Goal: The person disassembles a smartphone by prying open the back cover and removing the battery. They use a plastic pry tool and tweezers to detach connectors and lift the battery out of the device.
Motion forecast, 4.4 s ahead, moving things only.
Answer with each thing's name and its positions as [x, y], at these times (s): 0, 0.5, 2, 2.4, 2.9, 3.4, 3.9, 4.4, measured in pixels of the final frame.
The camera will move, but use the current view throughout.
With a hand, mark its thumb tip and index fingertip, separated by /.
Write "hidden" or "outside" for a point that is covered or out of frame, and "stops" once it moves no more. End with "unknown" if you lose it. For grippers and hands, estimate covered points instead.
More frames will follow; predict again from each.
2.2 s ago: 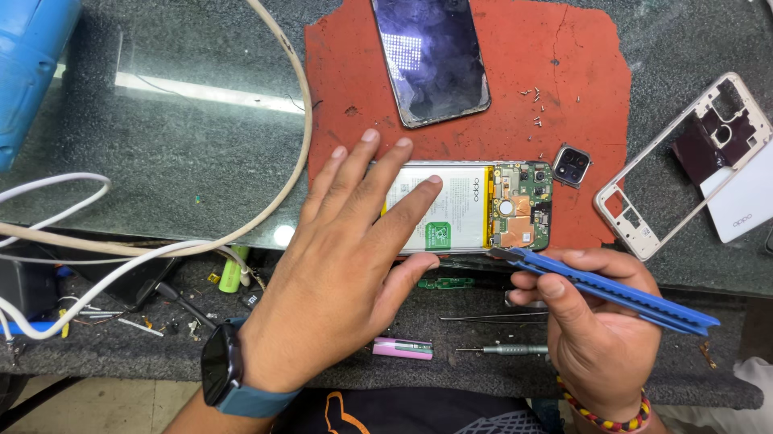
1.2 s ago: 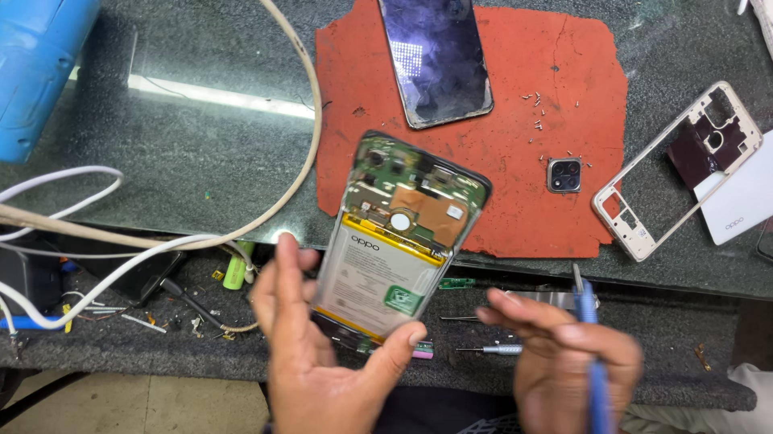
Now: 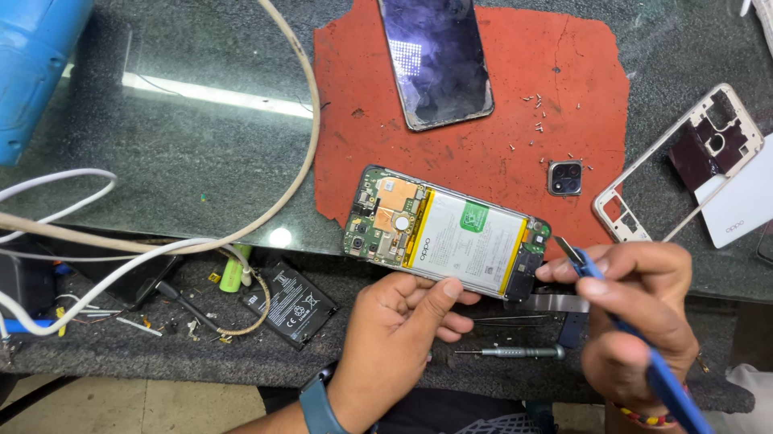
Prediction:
blue utility knife: [634, 338] [567, 315] [558, 297] [583, 235] [542, 211] [561, 219] [532, 216] [542, 211]
left hand: [453, 285]/[466, 295] [484, 330]/[473, 292] [462, 297]/[469, 264] [458, 297]/[464, 268] stops
right hand: [621, 342]/[593, 284] [520, 293]/[545, 285] [537, 269]/[519, 271] [518, 240]/[528, 212] [523, 233]/[525, 222] [529, 243]/[514, 211] [534, 232]/[527, 220] [513, 221]/[527, 207]

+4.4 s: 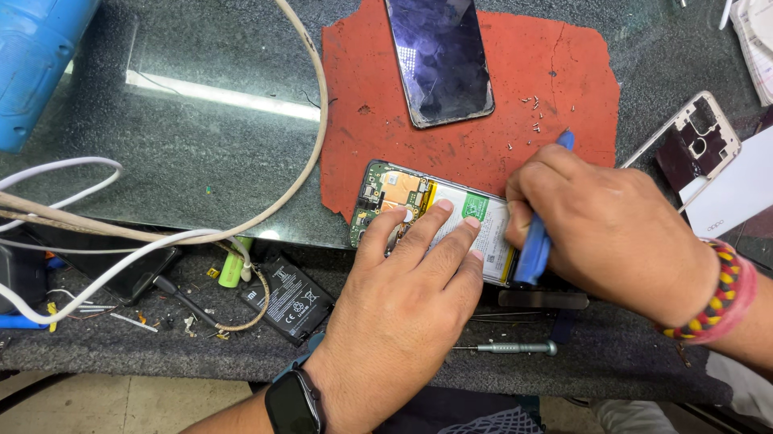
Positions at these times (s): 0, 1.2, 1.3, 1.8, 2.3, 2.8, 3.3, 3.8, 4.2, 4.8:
blue utility knife: [545, 210] [539, 205] [535, 208] [522, 197] [506, 188] [562, 201] [621, 190] [721, 189] [581, 317] [563, 311]
left hand: [465, 292]/[469, 262] [468, 293]/[469, 260] [468, 295]/[468, 262] [467, 292]/[468, 261] [467, 297]/[464, 275] [468, 288]/[477, 236] [473, 275]/[487, 213] [468, 257]/[509, 180] [468, 283]/[492, 164] [467, 286]/[484, 170]
right hand: [517, 220]/[530, 206] [489, 219]/[493, 198] [489, 215]/[498, 199] [482, 198]/[495, 189] [463, 190]/[479, 182] [512, 212]/[518, 196] [561, 171]/[572, 159] [665, 156]/[675, 154] [549, 292]/[564, 290] [523, 310]/[536, 302]

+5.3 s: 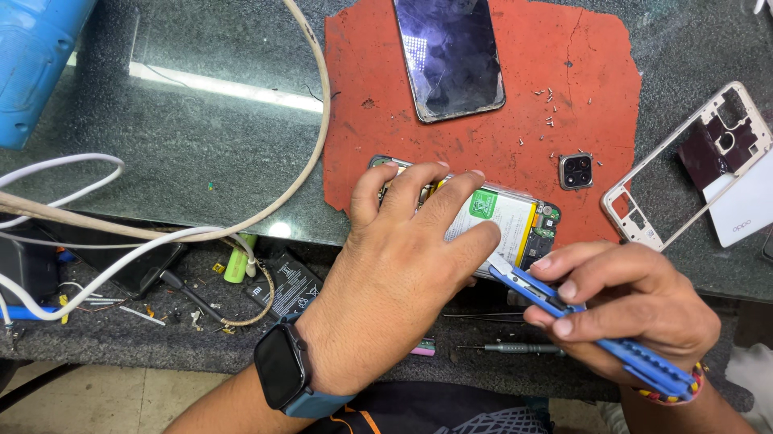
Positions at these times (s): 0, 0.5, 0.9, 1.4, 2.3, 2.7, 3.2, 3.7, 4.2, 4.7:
blue utility knife: [592, 325] [594, 322] [642, 296] [577, 310] [554, 299] [549, 299] [654, 317] [656, 124] stops
left hand: [474, 265]/[485, 242] [468, 270]/[482, 236] [468, 286]/[493, 193] [468, 284]/[497, 183] [469, 280]/[492, 177] [468, 284]/[492, 205] [467, 285]/[483, 213] [466, 283]/[476, 211] [467, 282]/[486, 195] [469, 285]/[497, 182]
right hand: [533, 319]/[559, 325] [540, 306]/[561, 318] [594, 301]/[616, 298] [531, 288]/[557, 284] [516, 280]/[534, 277] [512, 281]/[530, 280] [604, 277]/[618, 264] [653, 123]/[650, 81] [493, 217]/[505, 198] [499, 216]/[515, 187]

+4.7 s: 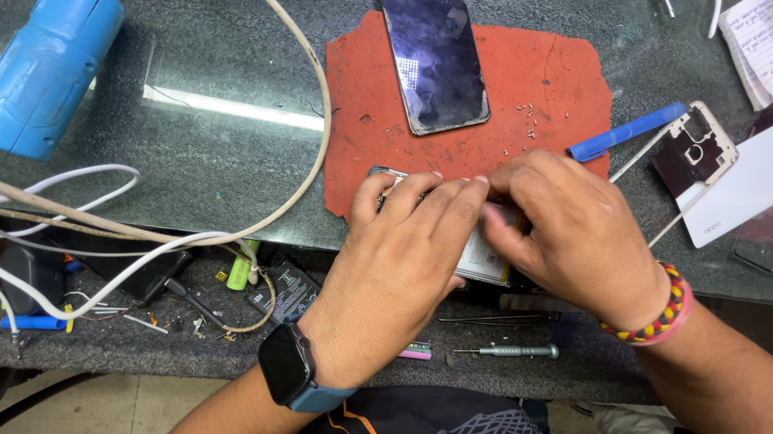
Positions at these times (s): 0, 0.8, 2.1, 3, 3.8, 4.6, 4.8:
opened Oppo smartphone with exposed battery: [452, 228] [419, 333] [429, 389] [429, 390] [420, 388] [429, 407] [426, 407]
left hand: [461, 281]/[481, 181] outside/[385, 262] outside/[443, 351] [382, 409]/[448, 354] [368, 371]/[456, 362] [369, 402]/[458, 386] [369, 400]/[460, 386]
right hand: [486, 215]/[499, 187] [501, 323]/[500, 315] [462, 390]/[483, 385] [462, 404]/[480, 392] [467, 432]/[491, 414] [475, 433]/[525, 432] outside/[524, 426]

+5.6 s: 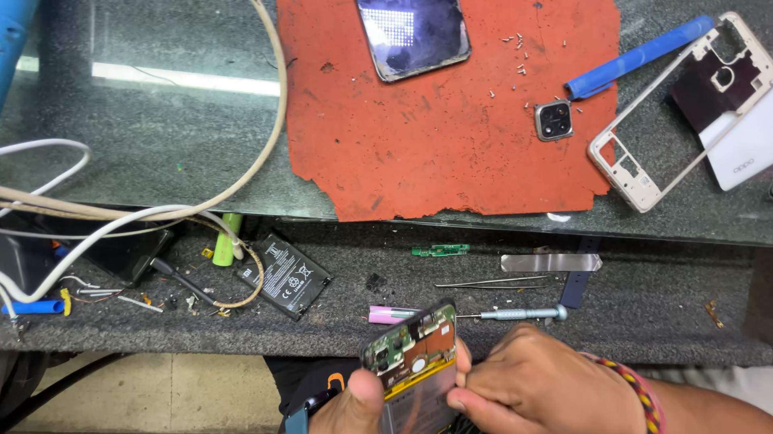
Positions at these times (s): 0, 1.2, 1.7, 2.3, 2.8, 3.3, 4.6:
opened Oppo smartphone with exposed battery: [417, 379] [386, 330] [396, 344] [384, 377] [387, 393] [382, 382] [373, 328]
flat metal pry tool: [551, 262] [551, 262] [551, 262] [551, 262] [551, 262] [551, 262] [538, 272]
left hand: [347, 372]/[453, 359] [273, 327]/[413, 273] [286, 327]/[446, 313] [411, 383]/[444, 321] [434, 387]/[444, 339] [424, 403]/[446, 336] [267, 297]/[410, 283]
right hand: [459, 405]/[510, 411] [491, 365]/[488, 319] [465, 322]/[463, 317] [454, 360]/[458, 344] [454, 377]/[462, 366] [458, 365]/[461, 355] [536, 278]/[545, 267]

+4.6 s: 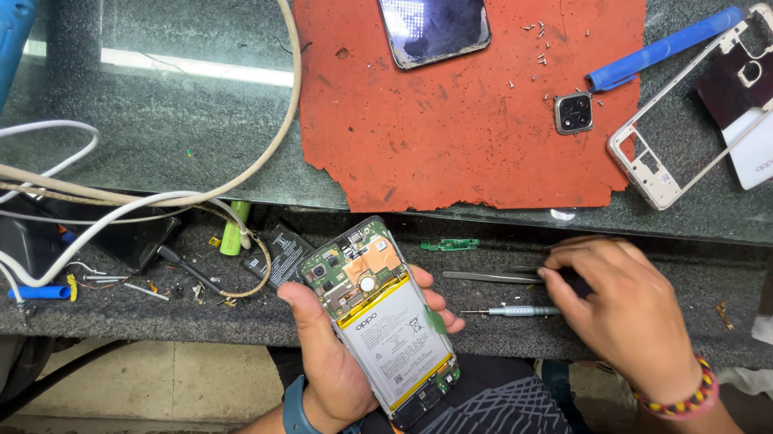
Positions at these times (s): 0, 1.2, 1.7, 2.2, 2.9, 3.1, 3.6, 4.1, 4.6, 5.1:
opened Oppo smartphone with exposed battery: [380, 323] [369, 325] [369, 322] [365, 319] [398, 350] [398, 345] [397, 339] [405, 348] [402, 339] [391, 328]
flat metal pry tool: [550, 269] [569, 362] [526, 379] [513, 378] [523, 375] [507, 370] [515, 347] [541, 318] [616, 352] [562, 333]
left hand: [272, 291]/[419, 277] [238, 344]/[386, 265] [244, 354]/[375, 261] [237, 354]/[366, 259] [299, 391]/[440, 305] [306, 386]/[434, 300] [308, 382]/[426, 290] [315, 366]/[447, 301] [296, 361]/[438, 291] [281, 350]/[412, 275]
right hand: [545, 274]/[555, 263] [521, 348]/[542, 343] [491, 360]/[520, 350] [477, 362]/[502, 351] [495, 355]/[517, 342] [478, 358]/[504, 343] [473, 336]/[494, 320] [489, 319]/[509, 307] [557, 330]/[586, 310] [513, 327]/[516, 314]

